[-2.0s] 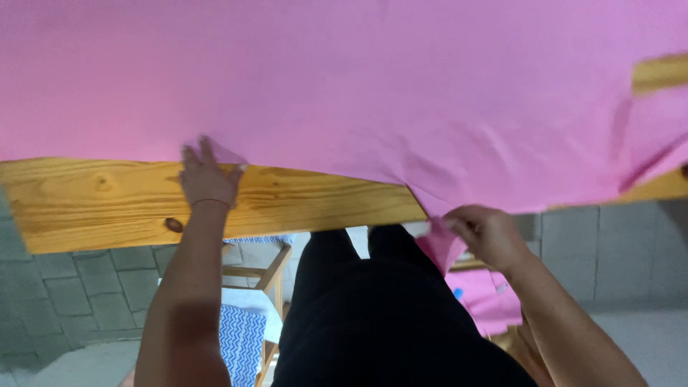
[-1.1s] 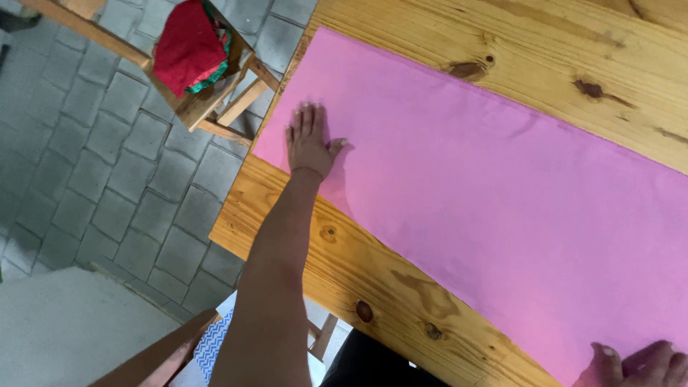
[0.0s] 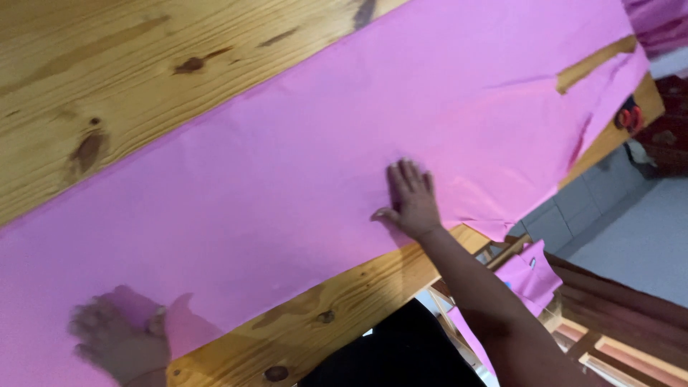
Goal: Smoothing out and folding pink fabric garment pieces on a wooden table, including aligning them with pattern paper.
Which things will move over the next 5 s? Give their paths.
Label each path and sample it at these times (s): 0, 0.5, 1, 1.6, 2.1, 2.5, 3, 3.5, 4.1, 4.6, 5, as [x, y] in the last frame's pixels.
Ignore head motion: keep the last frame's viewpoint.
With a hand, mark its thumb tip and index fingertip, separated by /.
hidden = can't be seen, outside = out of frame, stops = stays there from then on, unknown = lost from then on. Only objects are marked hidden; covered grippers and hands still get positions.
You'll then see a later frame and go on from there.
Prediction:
large pink fabric panel: [333, 161] [333, 161] [333, 161] [410, 120] [423, 110] [430, 111] [365, 142] stops
left hand: [153, 312]/[86, 305] [205, 270]/[134, 253] [492, 57]/[489, 12] outside unknown
right hand: [372, 215]/[392, 163] [507, 155]/[545, 135] [538, 120]/[567, 94] [565, 118]/[597, 99] [579, 86]/[584, 75] [596, 86]/[597, 79] [562, 107]/[576, 92] [494, 116]/[511, 74] [331, 171]/[337, 118] [332, 173]/[332, 122] [313, 237]/[308, 181]

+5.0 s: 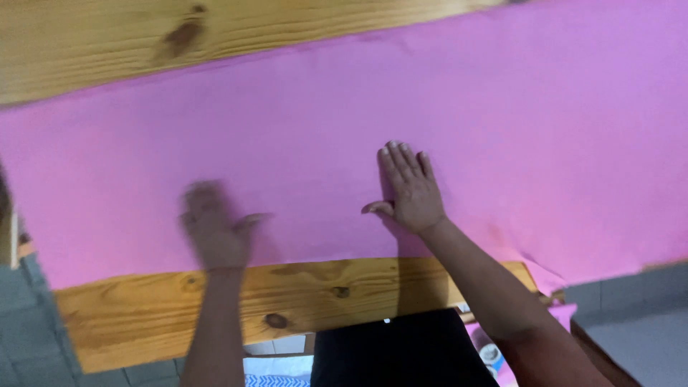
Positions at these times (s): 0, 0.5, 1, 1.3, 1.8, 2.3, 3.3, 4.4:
left hand: [266, 216]/[212, 183] [258, 214]/[211, 198] [293, 236]/[246, 234] [480, 184]/[462, 136] [301, 109]/[254, 68] [115, 154]/[39, 136] [328, 216]/[275, 190] [305, 273]/[255, 268]
right hand: [366, 210]/[385, 150] [578, 190]/[636, 162] [619, 216]/[685, 195] [516, 193]/[545, 144] [492, 182]/[527, 136] unknown

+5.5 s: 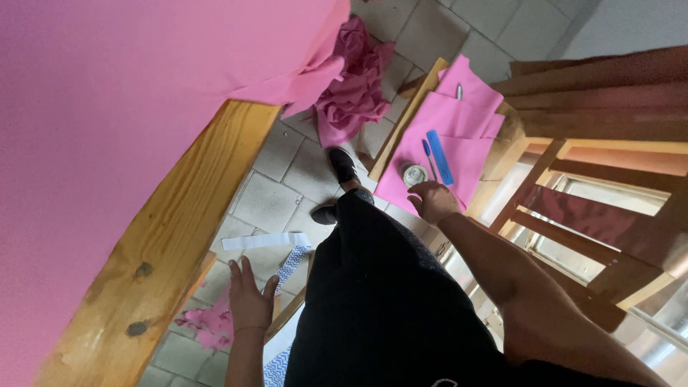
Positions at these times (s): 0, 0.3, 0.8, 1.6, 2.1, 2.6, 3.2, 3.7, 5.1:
gray metal cylinder weight: [419, 196] [419, 196] [419, 196] [424, 200] [427, 196] [459, 194] [470, 203] [474, 198] [482, 200]
gray metal cylinder weight: [414, 175] [414, 175] [414, 175] [414, 175] [414, 175] [414, 175] [414, 175] [414, 175] [494, 152]
left hand: [279, 274]/[244, 256] [292, 240]/[268, 221] [354, 193]/[347, 176] [391, 158]/[383, 150] [395, 162]/[390, 160] [387, 167]/[381, 165] [380, 161]/[374, 160] [376, 162]/[370, 160] [380, 157]/[373, 158]
right hand: [408, 198]/[407, 193] [429, 192]/[435, 182] [397, 194]/[428, 164] [395, 186]/[418, 160] [406, 183]/[428, 160] [455, 195]/[486, 184] [465, 208]/[494, 196] [468, 206]/[495, 191] [487, 161]/[510, 152]

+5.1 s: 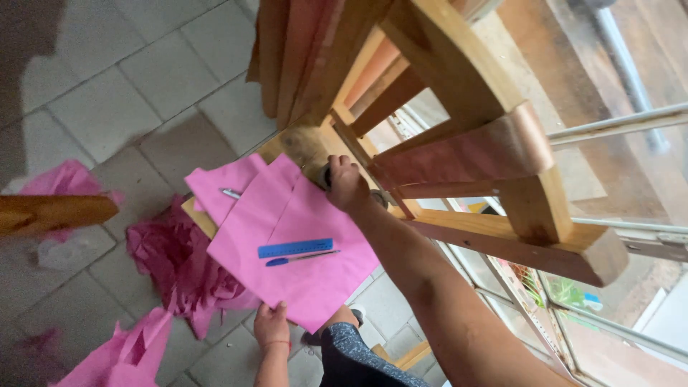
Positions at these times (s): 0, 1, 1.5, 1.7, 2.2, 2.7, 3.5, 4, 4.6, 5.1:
smaller pink garment piece: [292, 239] [293, 224] [282, 249] [259, 309] outside outside outside outside outside outside
gray metal cylinder weight: [326, 175] [340, 174] stops
blue ruler and ballpoint pen: [296, 252] [288, 235] [336, 201] [348, 219] [298, 238] [300, 291] stops
left hand: [283, 300]/[282, 305] [293, 276]/[289, 278] [304, 312]/[301, 302] outside outside outside outside outside outside outside
right hand: [331, 192]/[331, 163] [307, 248]/[302, 228] [343, 221]/[340, 209] [352, 235]/[351, 223] [311, 254]/[309, 230] outside outside outside outside outside

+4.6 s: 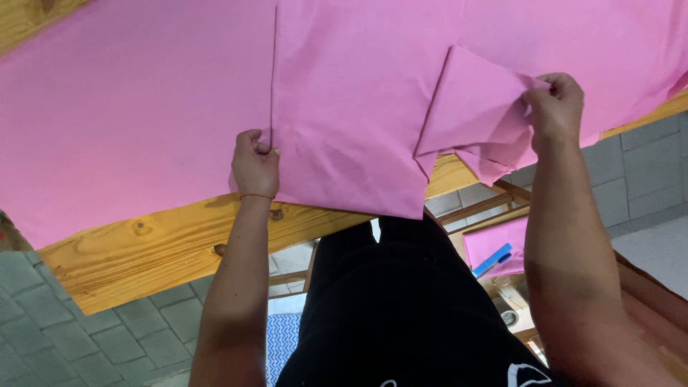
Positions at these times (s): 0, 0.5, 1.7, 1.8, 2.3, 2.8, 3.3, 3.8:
smaller pink garment piece: [365, 113] [394, 109] [407, 97] [404, 100] [327, 105] [335, 126] [344, 124] [339, 116]
left hand: [275, 150]/[260, 133] [344, 150]/[342, 134] [412, 127]/[409, 128] [379, 118]/[380, 117] [126, 127]/[117, 132] [148, 133]/[149, 141] [142, 134]/[142, 143] [134, 145]/[133, 155]
right hand: [529, 98]/[533, 87] [572, 112]/[569, 100] [536, 126]/[549, 109] [536, 126]/[549, 110] [540, 125]/[550, 113] [541, 125]/[558, 120] [545, 124]/[558, 119] [550, 123]/[561, 121]

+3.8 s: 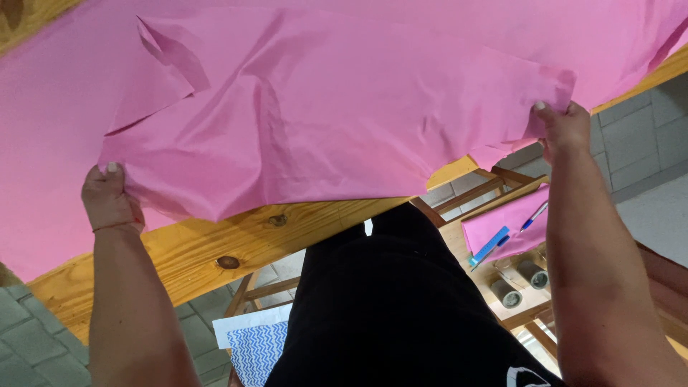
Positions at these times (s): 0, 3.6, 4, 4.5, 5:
smaller pink garment piece: [328, 113] [353, 7] [384, 3] [378, 16] [372, 15]
left hand: [114, 162]/[114, 172] [212, 171]/[206, 182] [217, 190]/[218, 201] [231, 183]/[219, 190] [229, 187]/[223, 191]
right hand: [537, 103]/[547, 101] outside outside unknown

